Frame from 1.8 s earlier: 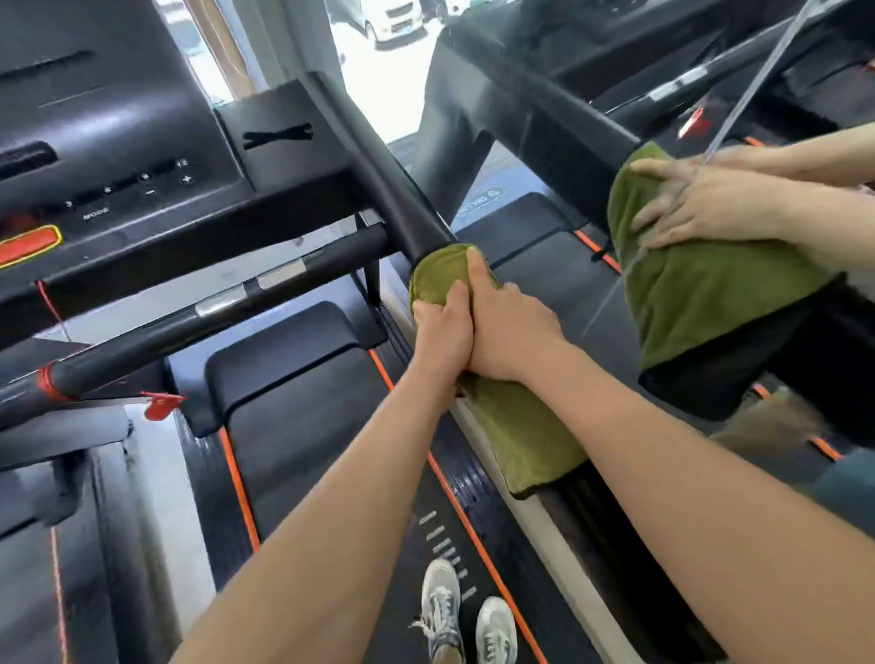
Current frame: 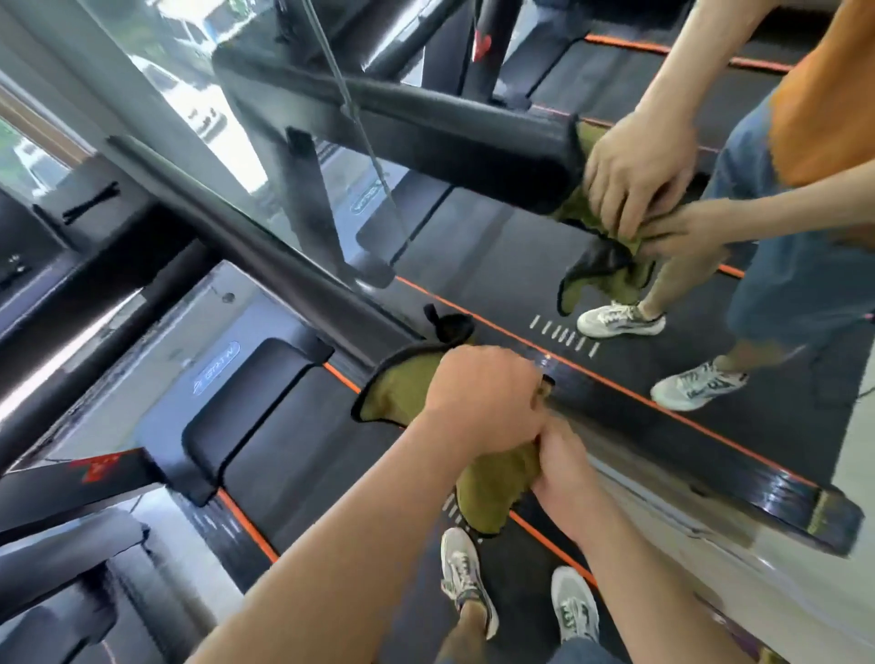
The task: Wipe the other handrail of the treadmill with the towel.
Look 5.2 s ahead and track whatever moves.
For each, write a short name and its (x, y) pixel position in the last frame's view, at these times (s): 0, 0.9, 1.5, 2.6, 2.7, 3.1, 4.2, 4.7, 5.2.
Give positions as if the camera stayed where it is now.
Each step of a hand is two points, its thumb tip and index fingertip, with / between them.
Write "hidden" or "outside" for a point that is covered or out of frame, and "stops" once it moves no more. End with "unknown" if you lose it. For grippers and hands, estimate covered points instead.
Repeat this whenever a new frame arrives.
green and grey towel: (458, 418) (448, 363) (399, 324) (258, 281) (265, 299) (252, 278) (133, 185) (107, 176) (97, 182)
left hand: (535, 391)/(522, 388) (388, 318)/(397, 301) (328, 378)/(314, 338) (217, 258)/(249, 267) (249, 282)/(272, 293) (214, 262)/(225, 279) (96, 177)/(84, 175) (55, 183)/(50, 174) (69, 210)/(63, 203)
right hand: (522, 412)/(492, 414) (384, 311)/(392, 325) (364, 382)/(345, 349) (196, 248)/(187, 199) (223, 270)/(229, 217) (218, 238)/(227, 203) (108, 163)/(112, 139) (63, 167)/(59, 177) (54, 203)/(71, 211)

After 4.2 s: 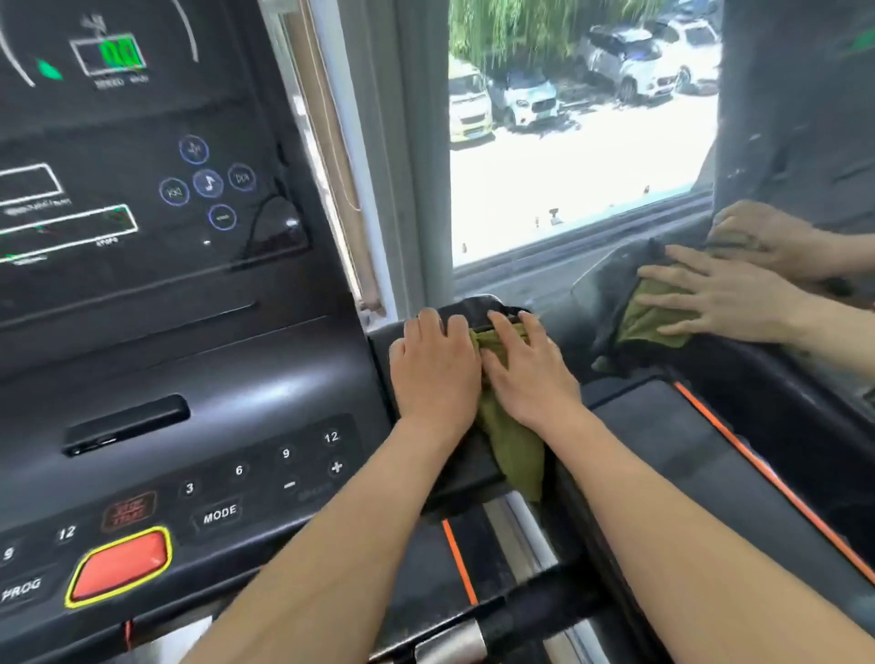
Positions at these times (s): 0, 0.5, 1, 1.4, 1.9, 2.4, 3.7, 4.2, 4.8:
green and grey towel: (492, 383) (471, 358) (493, 407) (488, 410) (492, 404) (479, 399) (477, 407) (439, 550) (309, 605)
left hand: (458, 353)/(449, 347) (416, 343)/(414, 326) (455, 449)/(433, 405) (460, 449)/(436, 381) (486, 444)/(463, 398) (445, 430)/(448, 398) (475, 458)/(483, 435) (326, 599)/(346, 574) (208, 643)/(189, 631)
right hand: (484, 346)/(493, 310) (432, 324)/(416, 326) (424, 402)/(419, 394) (437, 400)/(446, 400) (473, 400)/(462, 400) (453, 366)/(445, 362) (491, 385)/(474, 372) (458, 525)/(493, 510) (375, 569)/(369, 533)

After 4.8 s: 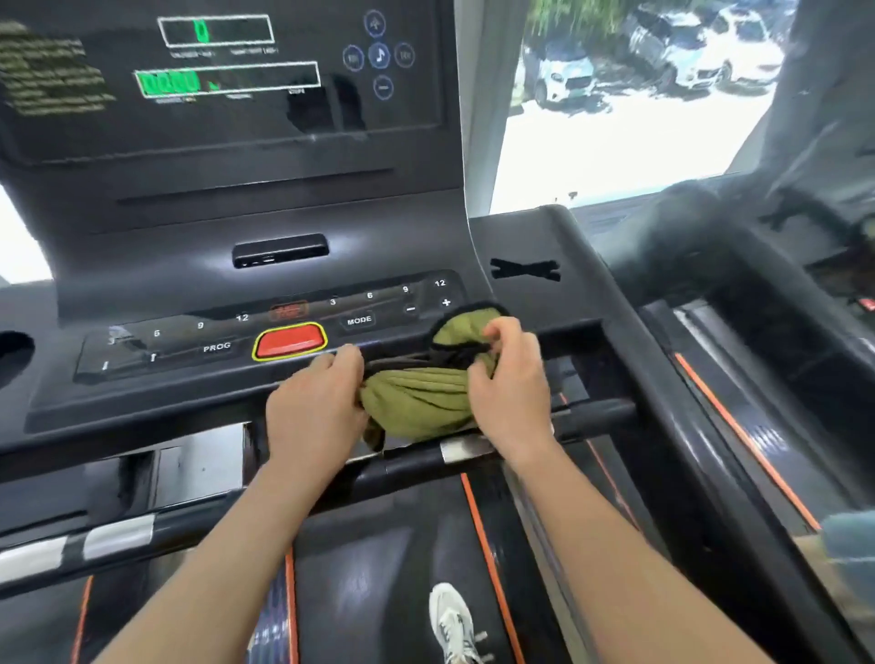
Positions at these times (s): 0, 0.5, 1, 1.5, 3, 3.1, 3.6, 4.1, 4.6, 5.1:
green and grey towel: (431, 383) (560, 397) (431, 442) (589, 430) (14, 562) (106, 546) outside outside outside outside
left hand: (350, 406)/(344, 388) (531, 416)/(534, 376) (394, 435)/(423, 390) (595, 405)/(574, 385) outside (91, 605)/(95, 500) outside outside outside/(15, 264) outside/(14, 302)
right hand: (482, 364)/(480, 338) (602, 412)/(609, 399) (452, 471)/(463, 472) (591, 433)/(590, 417) (39, 592)/(22, 554) (147, 548)/(122, 517) (10, 511)/outside outside outside (5, 368)/outside

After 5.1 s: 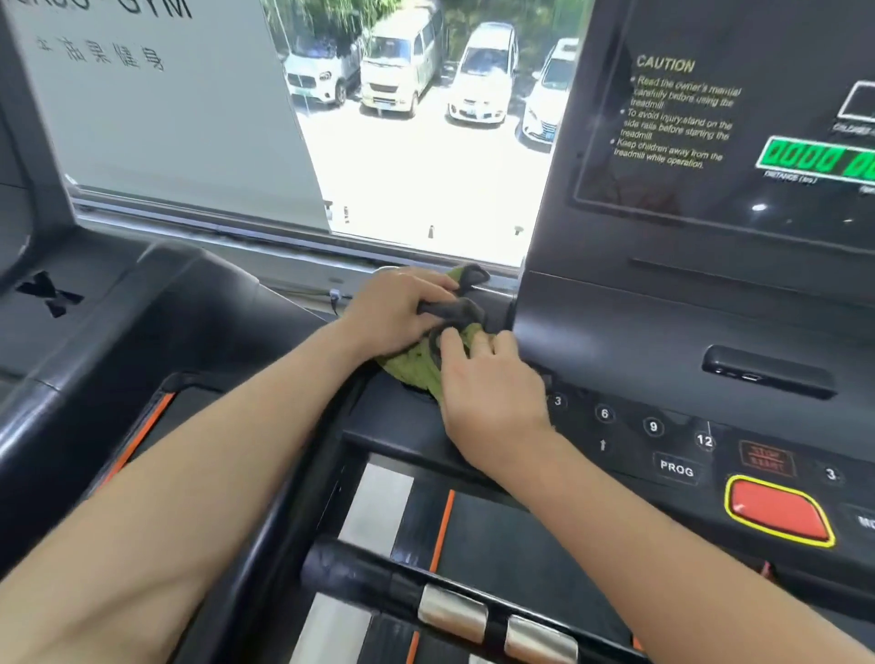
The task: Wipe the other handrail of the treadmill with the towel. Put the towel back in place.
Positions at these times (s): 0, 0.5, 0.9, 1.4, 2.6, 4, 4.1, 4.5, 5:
green and grey towel: (440, 340) (347, 402) (234, 616) outside outside hidden hidden hidden hidden
left hand: (437, 316)/(456, 304) (287, 407)/(297, 425) (158, 615)/(172, 660) outside outside unknown
right hand: (461, 384)/(456, 328) (350, 408)/(333, 359) (252, 623)/(242, 549) outside outside unknown

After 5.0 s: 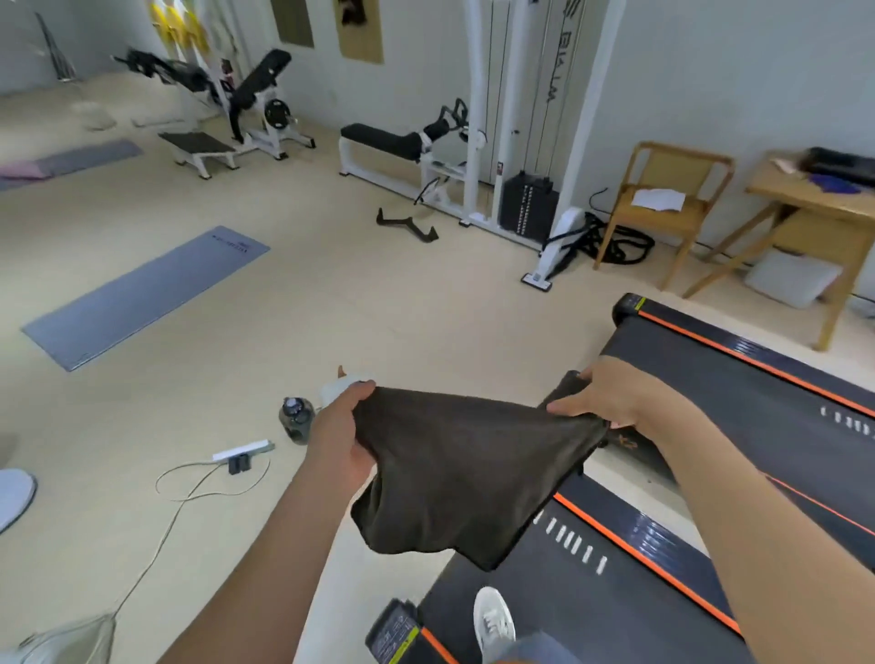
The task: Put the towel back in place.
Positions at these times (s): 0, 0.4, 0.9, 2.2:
green and grey towel: (468, 463) (428, 332) (363, 340) (354, 394)
left hand: (377, 386)/(379, 390) (371, 325)/(366, 314) (316, 323)/(313, 324) (333, 430)/(334, 418)
right hand: (544, 410)/(570, 410) (502, 309)/(474, 290) (406, 306)/(414, 313) (383, 413)/(380, 403)

